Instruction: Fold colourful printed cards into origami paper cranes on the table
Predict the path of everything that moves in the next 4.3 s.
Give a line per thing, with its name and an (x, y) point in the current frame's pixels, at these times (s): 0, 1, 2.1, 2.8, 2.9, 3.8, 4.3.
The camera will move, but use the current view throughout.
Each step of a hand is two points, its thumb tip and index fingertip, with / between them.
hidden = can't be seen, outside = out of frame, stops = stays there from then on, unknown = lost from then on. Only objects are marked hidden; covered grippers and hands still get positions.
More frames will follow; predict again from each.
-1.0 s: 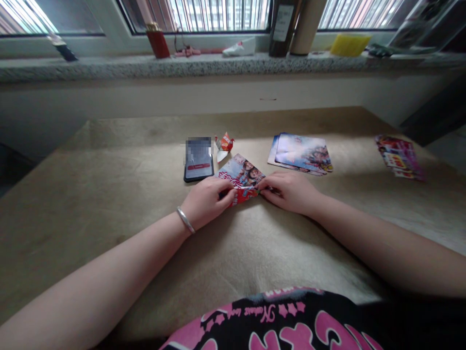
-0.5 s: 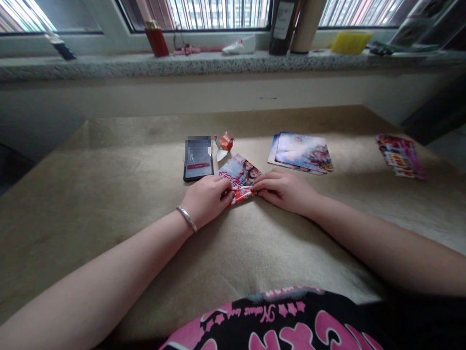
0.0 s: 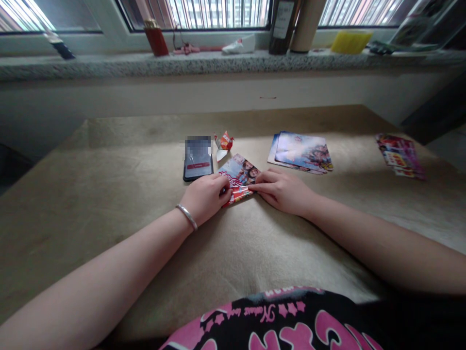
left hand: (230, 190)/(226, 192) (232, 198)/(227, 198) (237, 200)/(235, 194) (240, 200)/(244, 191) (239, 199)/(244, 191) (243, 205)/(250, 191) (244, 212)/(249, 191)
right hand: (258, 193)/(247, 190) (257, 192)/(249, 191) (257, 193)/(249, 190) (261, 192)/(257, 189) (261, 191)/(258, 190) (262, 191)/(259, 191) (261, 196)/(252, 197)

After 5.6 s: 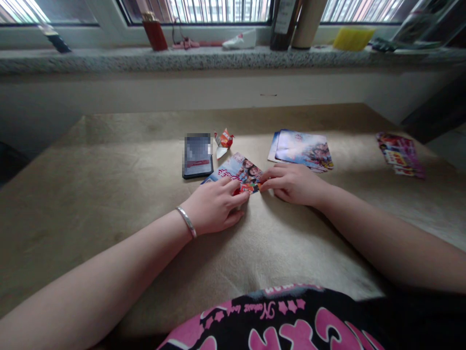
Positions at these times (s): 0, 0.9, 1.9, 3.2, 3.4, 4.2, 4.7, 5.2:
left hand: (243, 212)/(246, 198) (242, 211)/(247, 197) (242, 211)/(247, 197) (246, 209)/(253, 194) (244, 208)/(253, 194) (226, 206)/(240, 203) (226, 199)/(236, 206) (218, 199)/(228, 208)
right hand: (271, 189)/(261, 193) (285, 180)/(272, 188) (292, 181)/(279, 187) (267, 195)/(251, 196) (266, 195)/(251, 196) (268, 195)/(252, 197) stops

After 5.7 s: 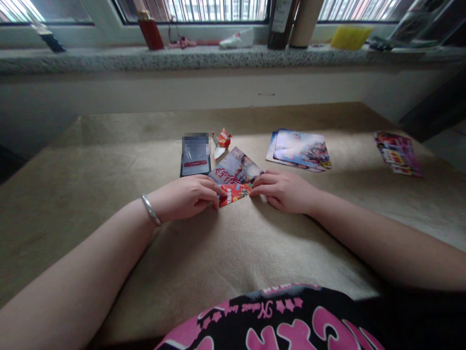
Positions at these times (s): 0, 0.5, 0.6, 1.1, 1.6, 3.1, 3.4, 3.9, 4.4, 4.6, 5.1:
colourful printed card: (236, 175) (235, 173) (236, 173) (238, 177) (238, 176) (247, 185) stops
left hand: (206, 198)/(218, 210) (224, 205)/(234, 204) (223, 203)/(233, 206) (217, 206)/(224, 210) (218, 203)/(219, 209) (228, 199)/(243, 203) (226, 200)/(240, 200) (224, 193)/(233, 185) (232, 202)/(234, 183) (232, 209)/(239, 185) (232, 207)/(242, 190)
right hand: (267, 195)/(250, 197) (260, 197)/(244, 198) (262, 194)/(247, 197) (276, 185)/(267, 193) (285, 179)/(279, 188) (273, 188)/(259, 178) (273, 184)/(260, 178) (269, 188)/(258, 184) (264, 210)/(248, 187) (261, 208)/(247, 185) (265, 205)/(260, 205)

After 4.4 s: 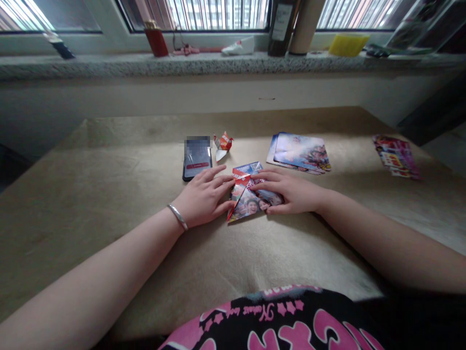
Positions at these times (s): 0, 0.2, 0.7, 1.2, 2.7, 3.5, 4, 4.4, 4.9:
colourful printed card: (249, 193) (250, 191) (251, 189) (253, 189) (259, 184) (260, 185) (267, 185) (260, 179) (260, 180)
left hand: (235, 204)/(237, 186) (236, 210)/(241, 188) (235, 209)/(245, 193) (235, 216)/(249, 195) (236, 202)/(239, 204) (234, 204)/(245, 203) (236, 202)/(247, 200) (235, 198)/(243, 196) (236, 202)/(246, 196)
right hand: (266, 212)/(250, 190) (264, 210)/(250, 188) (267, 207)/(262, 207) (270, 207)/(267, 209) (266, 190)/(278, 195) (264, 186)/(276, 187) (273, 185)/(286, 188) (261, 191)/(264, 186) (261, 184)/(267, 188)

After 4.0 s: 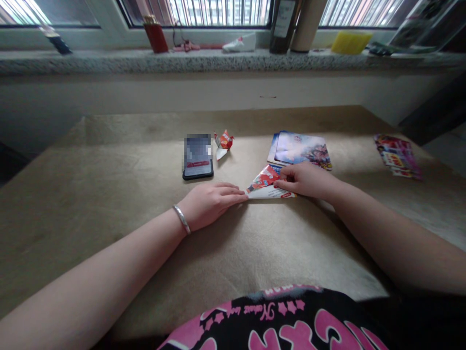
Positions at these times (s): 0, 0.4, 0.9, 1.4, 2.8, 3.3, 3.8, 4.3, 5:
colourful printed card: (269, 184) (262, 177) stops
left hand: (237, 201)/(248, 199) (236, 197)/(244, 195) (237, 201)/(247, 195) (238, 201)/(247, 195) (239, 207)/(246, 200) (238, 206)/(246, 198) (236, 205)/(246, 197) (232, 207)/(243, 199) (227, 200)/(234, 202)
right hand: (274, 184)/(287, 188) (262, 190)/(266, 185) (263, 183)/(268, 187) (261, 184)/(266, 186) (250, 189)/(256, 188) stops

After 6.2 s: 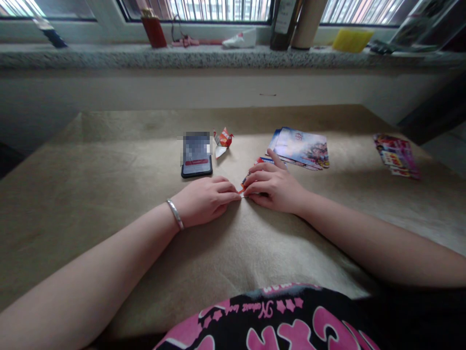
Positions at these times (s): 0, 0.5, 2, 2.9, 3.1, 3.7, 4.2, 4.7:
left hand: (228, 201)/(242, 200) (229, 200)/(242, 202) (228, 202)/(236, 201) (219, 202)/(228, 205) (222, 201)/(229, 204) (229, 201)/(243, 198) stops
right hand: (250, 196)/(244, 198) (250, 199)/(241, 201) (253, 195)/(247, 197) (268, 191)/(262, 194) (263, 192)/(258, 195) (260, 193)/(254, 196) (267, 191)/(261, 195) (275, 190)/(270, 194)

